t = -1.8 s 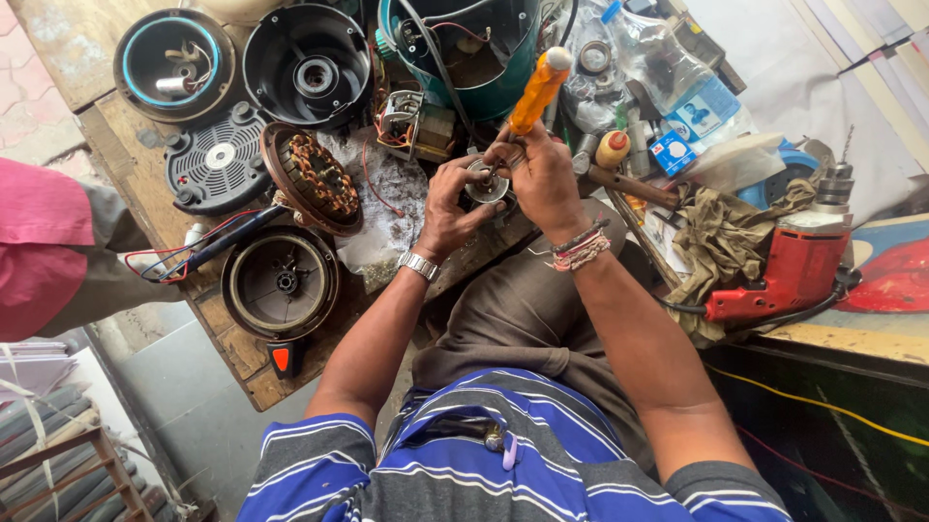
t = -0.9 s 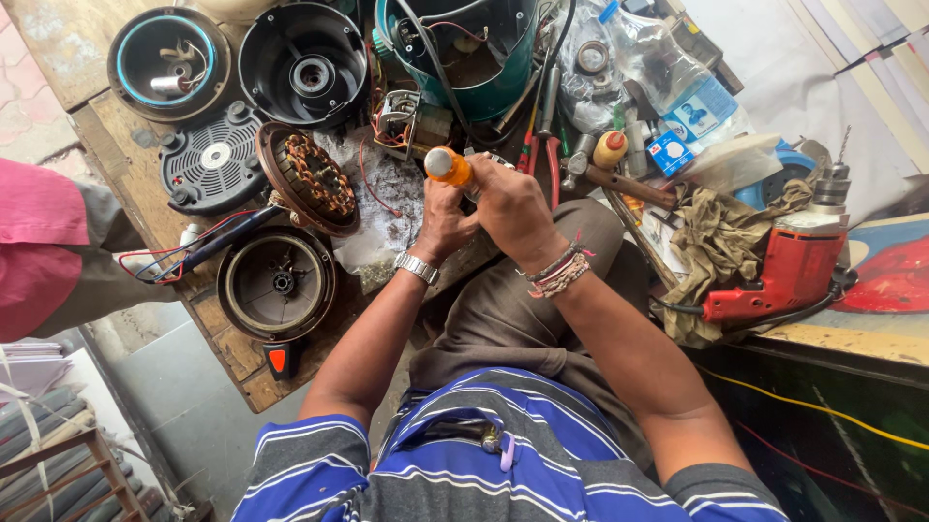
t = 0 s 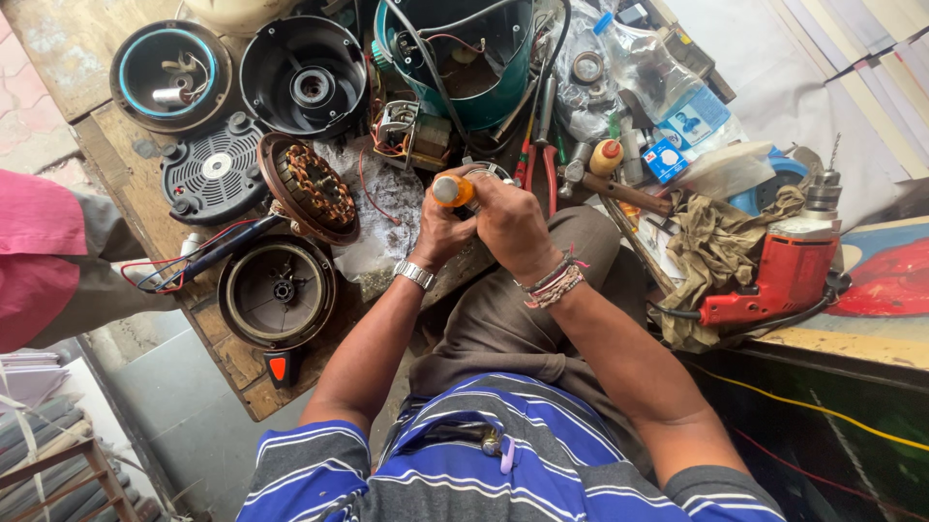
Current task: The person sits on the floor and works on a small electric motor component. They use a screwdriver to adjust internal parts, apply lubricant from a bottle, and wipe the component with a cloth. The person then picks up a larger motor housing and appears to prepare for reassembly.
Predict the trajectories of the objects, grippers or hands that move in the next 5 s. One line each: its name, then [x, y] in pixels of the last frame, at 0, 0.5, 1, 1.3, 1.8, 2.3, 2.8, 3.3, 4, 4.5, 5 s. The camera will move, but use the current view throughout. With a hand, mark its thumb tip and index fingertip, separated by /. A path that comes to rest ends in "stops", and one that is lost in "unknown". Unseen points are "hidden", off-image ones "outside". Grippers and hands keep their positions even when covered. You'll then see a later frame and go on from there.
orange-handled screwdriver: [459, 191] [558, 144] [599, 163] [611, 187] [569, 207] [563, 206] [621, 180] [591, 190] [544, 182] [523, 185] [465, 182]
round metal motor end bracket: [476, 188] [483, 193] [482, 193] [480, 196] [438, 158] [455, 169] [484, 197] [476, 205] [481, 198] [478, 198] [465, 201]
left hand: [490, 211]/[475, 174] [497, 215]/[466, 160] [488, 218]/[470, 167] [470, 194]/[455, 166] [402, 146]/[446, 141] [413, 153]/[458, 145] [491, 223]/[471, 171] [478, 230]/[468, 178] [450, 211]/[454, 217] [461, 213]/[464, 224] [460, 214]/[463, 222]
right hand: [485, 196]/[466, 176] [522, 156]/[517, 154] [547, 170]/[548, 165] [566, 192]/[573, 183] [537, 217]/[559, 189] [534, 214]/[569, 172] [606, 178]/[684, 137] [571, 197]/[649, 145] [523, 193]/[571, 130] [502, 197]/[536, 135] [455, 196]/[437, 150]

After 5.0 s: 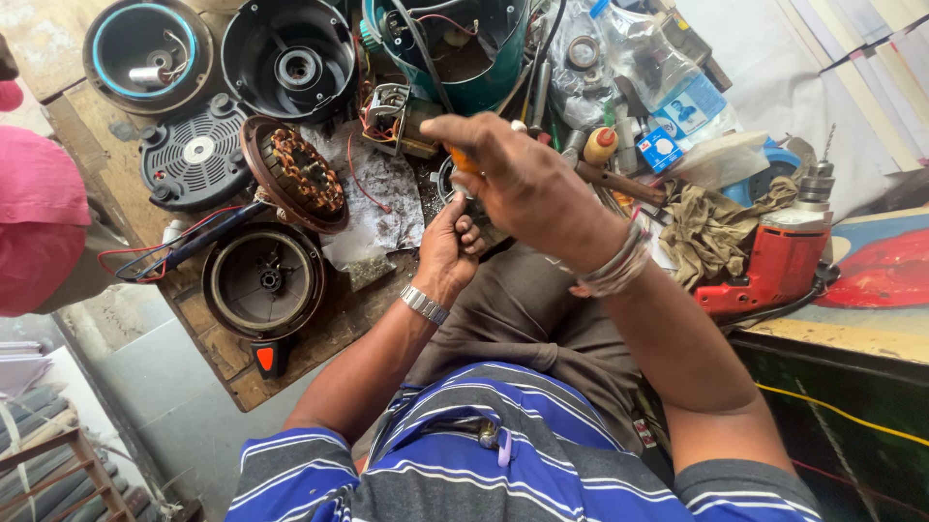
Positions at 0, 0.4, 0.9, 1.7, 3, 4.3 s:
orange-handled screwdriver: [464, 158] [464, 150] [474, 149] [584, 136] [581, 171] [522, 172]
round metal motor end bracket: [462, 183] [458, 182] [468, 182] [479, 175] stops
left hand: [457, 196]/[460, 204] [457, 196]/[462, 205] [456, 193]/[458, 211] [427, 186]/[421, 174] [482, 207]/[480, 118] [491, 200]/[476, 171]
right hand: [455, 173]/[436, 122] [443, 171]/[446, 105] [468, 162]/[478, 104] [564, 146]/[614, 85] [584, 183]/[624, 144] [513, 184]/[525, 138]

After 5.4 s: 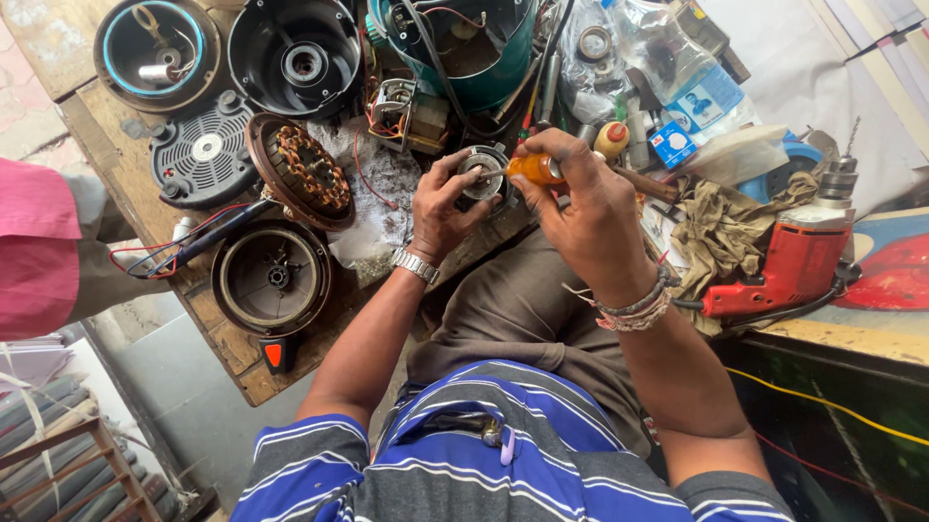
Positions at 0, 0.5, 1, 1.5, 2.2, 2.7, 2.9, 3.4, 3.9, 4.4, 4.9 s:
orange-handled screwdriver: [527, 170] [529, 169] [589, 133] [568, 126] [546, 127] stops
beige oil bottle with red nozzle: [611, 139] [611, 139] [611, 139] [611, 139] [611, 139] [611, 139] [607, 136] [551, 151] [527, 147] stops
left hand: [493, 199]/[478, 171] [495, 199]/[462, 153] [495, 201]/[455, 153] [474, 204]/[423, 154] [351, 154]/[413, 160] [491, 208]/[435, 142] [490, 199]/[458, 155] stops
right hand: [512, 180]/[532, 141] [521, 182]/[538, 136] [576, 147]/[615, 118] [552, 178]/[543, 168] [474, 181]/[473, 152] [587, 163]/[627, 134] [594, 153]/[627, 132] [544, 174]/[591, 130] [524, 170]/[569, 125] [518, 173]/[561, 129] [519, 176]/[561, 131]

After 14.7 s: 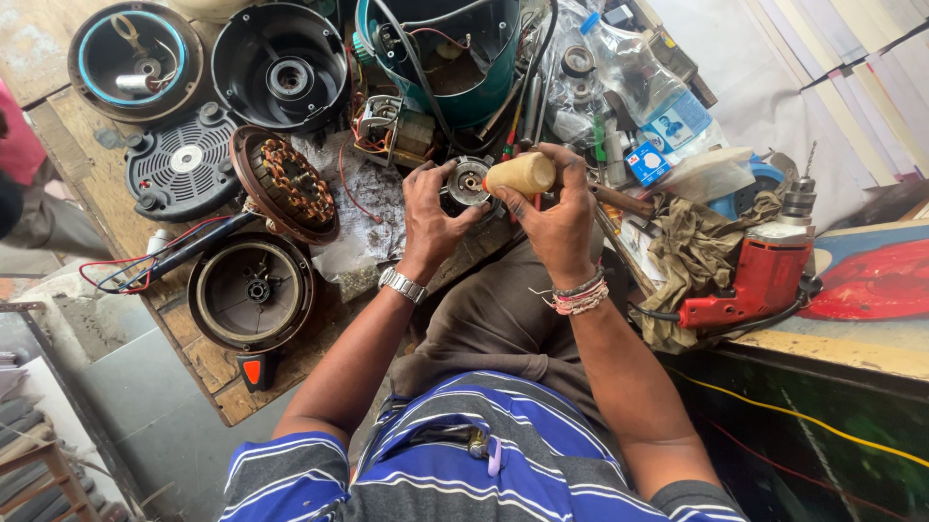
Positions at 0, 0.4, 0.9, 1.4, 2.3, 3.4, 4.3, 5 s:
beige oil bottle with red nozzle: [520, 175] [525, 169] [515, 168] [520, 177] [518, 169] [525, 175] [536, 172] [678, 154]
right hand: [495, 190]/[538, 148] [502, 182]/[548, 142] [489, 183]/[535, 140] [496, 192]/[540, 149] [495, 182]/[540, 142] [505, 187]/[549, 147] [518, 186]/[566, 147] [688, 167]/[702, 160]

